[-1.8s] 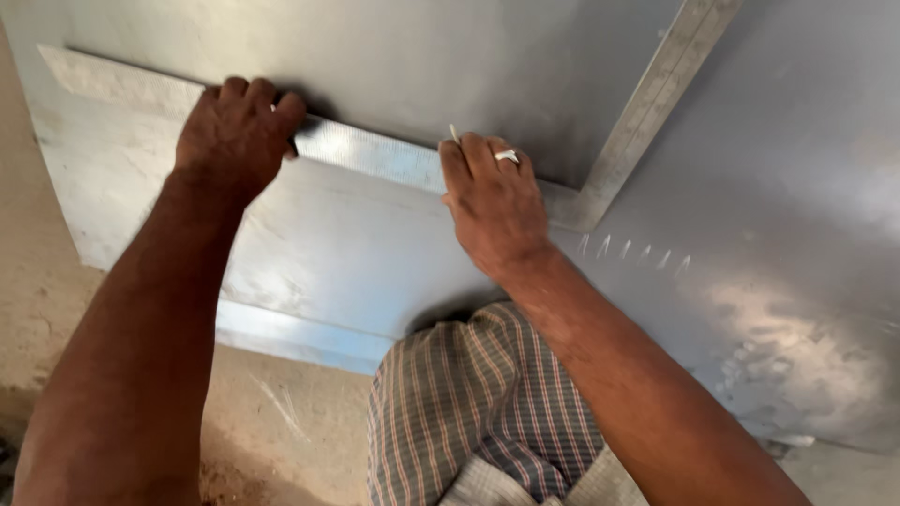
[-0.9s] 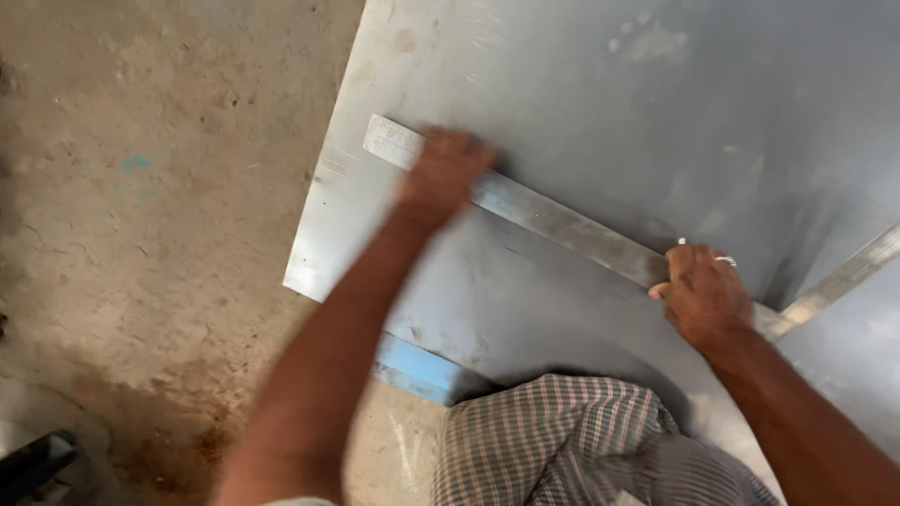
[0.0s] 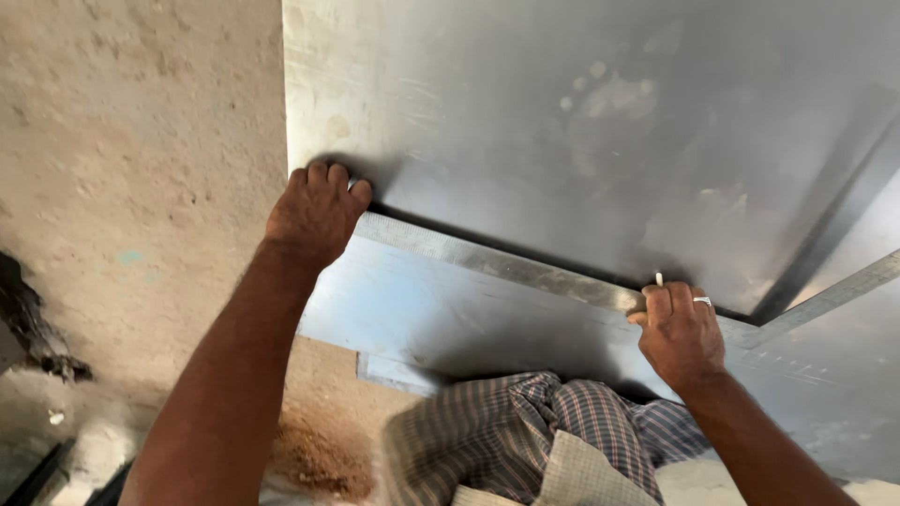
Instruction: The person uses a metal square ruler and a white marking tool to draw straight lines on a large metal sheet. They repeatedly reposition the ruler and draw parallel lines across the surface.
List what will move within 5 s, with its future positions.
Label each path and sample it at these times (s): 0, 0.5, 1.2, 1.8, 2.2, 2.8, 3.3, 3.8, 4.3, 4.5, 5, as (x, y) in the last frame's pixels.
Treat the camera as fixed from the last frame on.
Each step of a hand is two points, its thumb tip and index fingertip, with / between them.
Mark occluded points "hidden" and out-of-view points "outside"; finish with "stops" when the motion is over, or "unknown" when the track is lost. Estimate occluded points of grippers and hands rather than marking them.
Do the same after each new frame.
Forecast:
L-shaped metal square ruler: (541, 277) (563, 272) (596, 292) (613, 260) (590, 243) (589, 239) (597, 237) (600, 235) (612, 230) (636, 225) (520, 204)
white chalk stick: (660, 280) (682, 272) (697, 300) (560, 264) (521, 243) (526, 238) (531, 238) (534, 240) (591, 238) (614, 237) (670, 235)
left hand: (341, 214)/(343, 200) (364, 209)/(367, 194) (391, 191)/(403, 175) (415, 167)/(424, 143) (413, 159)/(423, 142) (414, 162)/(427, 142) (415, 155)/(424, 140) (418, 160)/(431, 138) (426, 145)/(429, 134) (431, 157)/(431, 127) (424, 172)/(425, 126)
right hand: (632, 317)/(653, 300) (655, 310)/(676, 296) (660, 348)/(687, 319) (552, 277)/(581, 259) (518, 253)/(521, 253) (522, 244)/(525, 245) (527, 246)/(533, 244) (535, 249)/(537, 258) unknown

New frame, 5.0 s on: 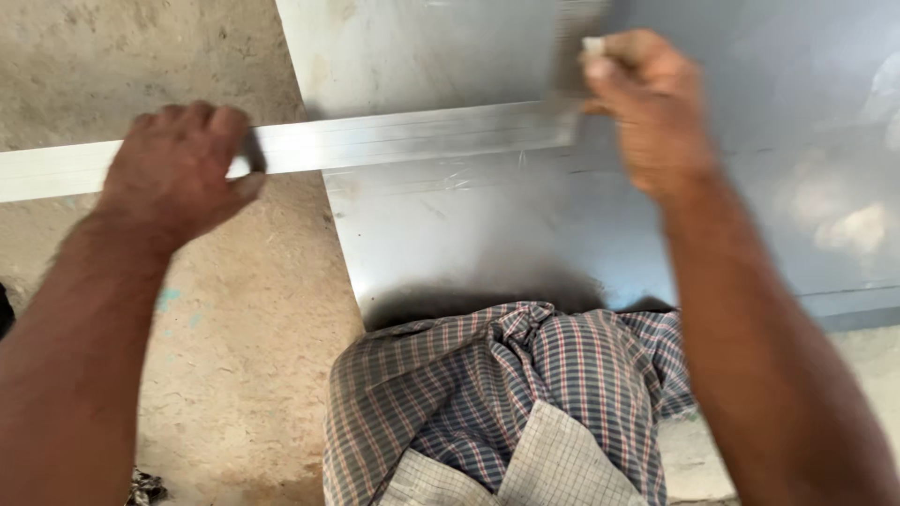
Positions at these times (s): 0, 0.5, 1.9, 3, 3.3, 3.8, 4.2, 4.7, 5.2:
L-shaped metal square ruler: (380, 139) (384, 137) (393, 150) (364, 161) (364, 159) (362, 161) (366, 162) (366, 167) (372, 167)
white chalk stick: (592, 49) (585, 76) (583, 183) (452, 179) (453, 177) (458, 218) (469, 182) (458, 193) (461, 188)
left hand: (267, 174)/(234, 127) (265, 170)/(232, 118) (273, 173)/(236, 135) (277, 183)/(246, 150) (276, 182)/(249, 144) (280, 181)/(257, 142) (289, 182)/(265, 147) (290, 177)/(272, 145) (297, 182)/(279, 143)
right hand: (606, 66)/(606, 58) (585, 65)/(582, 68) (591, 190)/(595, 189) (453, 188)/(461, 197) (456, 185)/(464, 197) (465, 210)/(471, 215) (472, 196)/(479, 204) (461, 206)/(468, 216) (465, 205)/(470, 215)

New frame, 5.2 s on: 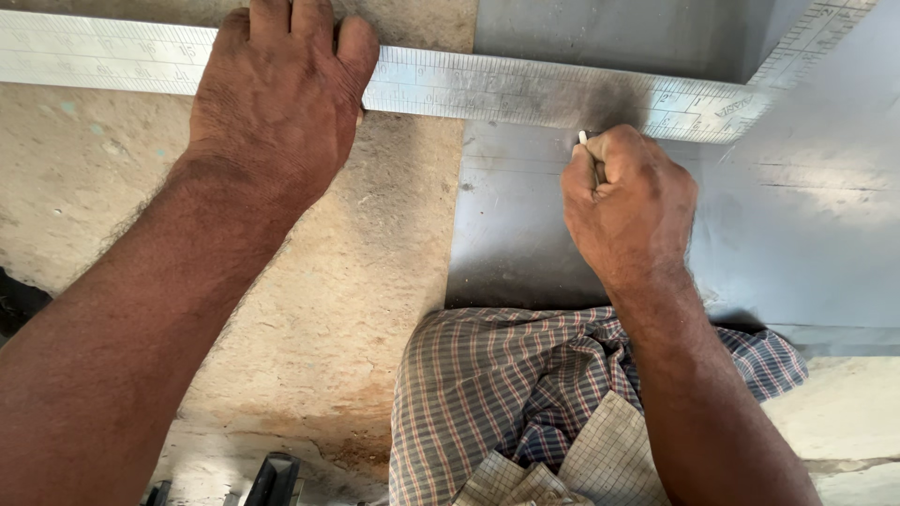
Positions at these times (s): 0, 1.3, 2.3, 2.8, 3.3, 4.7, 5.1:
L-shaped metal square ruler: (471, 87) (310, 209) outside outside outside outside outside
white chalk stick: (582, 138) (716, 198) (675, 213) hidden hidden hidden hidden
left hand: (355, 92)/(334, 22) (146, 276)/(105, 247) (787, 4)/outside outside outside outside outside
right hand: (581, 162)/(587, 177) (730, 211)/(727, 194) (687, 224)/(680, 210) outside outside unknown

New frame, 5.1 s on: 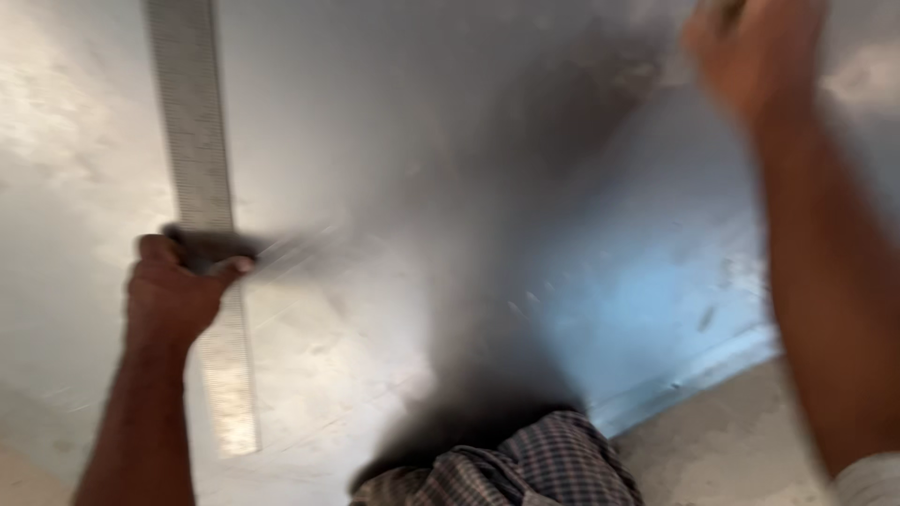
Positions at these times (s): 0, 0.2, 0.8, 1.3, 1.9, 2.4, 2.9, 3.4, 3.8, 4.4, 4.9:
L-shaped metal square ruler: (198, 148) (244, 133) (405, 116) (410, 138) (444, 185) (399, 130) (390, 101) (402, 90) (404, 96) (411, 101) (401, 123)
small metal scribing blade: hidden (765, 233) (689, 218) (645, 293) (594, 333) (577, 317) (579, 320) (581, 322) (581, 322) (574, 320) (570, 306)
left hand: (259, 265)/(182, 252) (285, 255)/(214, 245) (483, 151)/(448, 180) (476, 171)/(428, 189) (437, 142)/(329, 112) (428, 130)/(321, 101) (440, 137)/(333, 104) (457, 140)/(351, 97) (459, 141)/(350, 94) (455, 136)/(342, 89) (432, 130)/(319, 97)

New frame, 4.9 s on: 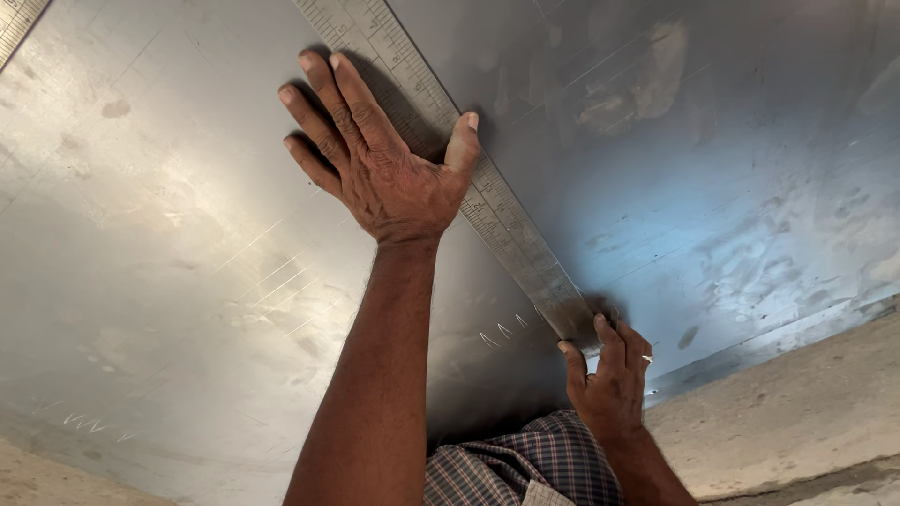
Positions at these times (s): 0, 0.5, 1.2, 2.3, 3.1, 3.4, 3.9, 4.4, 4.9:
L-shaped metal square ruler: (422, 98) (434, 105) (424, 48) (391, 20) outside outside outside outside outside
small metal scribing blade: (609, 312) (607, 318) (607, 307) (620, 303) outside outside outside outside outside
left hand: (470, 115)/(338, 67) (471, 115)/(343, 65) (484, 103)/(355, 37) (522, 220)/(417, 78) (520, 214)/(431, 75) (519, 212)/(424, 70) (521, 210)/(425, 66) stops
right hand: (565, 350)/(601, 321) (564, 347)/(597, 322) (571, 340)/(604, 314) (600, 325)/(611, 299) outside outside outside outside outside

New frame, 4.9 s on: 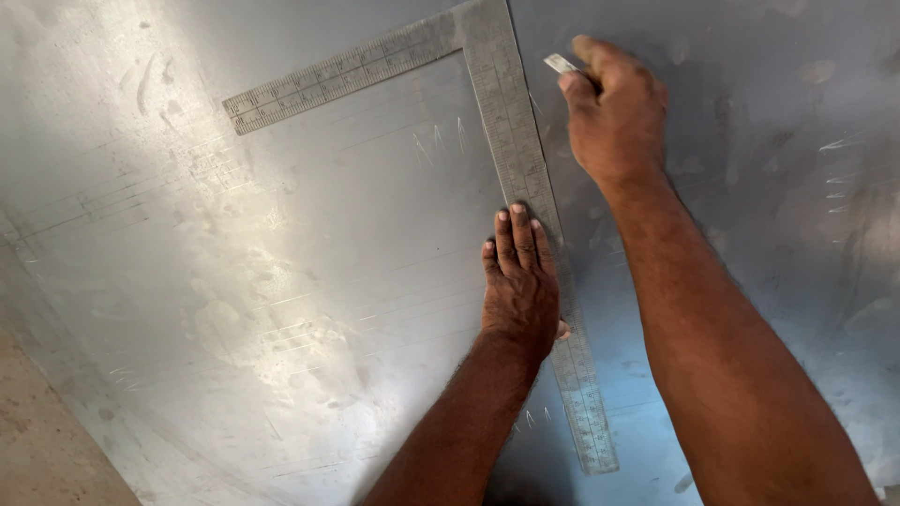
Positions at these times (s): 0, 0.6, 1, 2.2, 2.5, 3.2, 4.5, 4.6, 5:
L-shaped metal square ruler: (517, 155) (526, 191) (568, 354) (557, 303) (539, 301) (542, 315) (537, 212) (556, 303) (551, 301)
small metal scribing blade: (560, 65) hidden hidden (644, 436) hidden hidden (623, 458) (624, 457) (628, 450)
left hand: (570, 331)/(532, 217) (557, 309)/(526, 206) (551, 301)/(529, 202) unknown

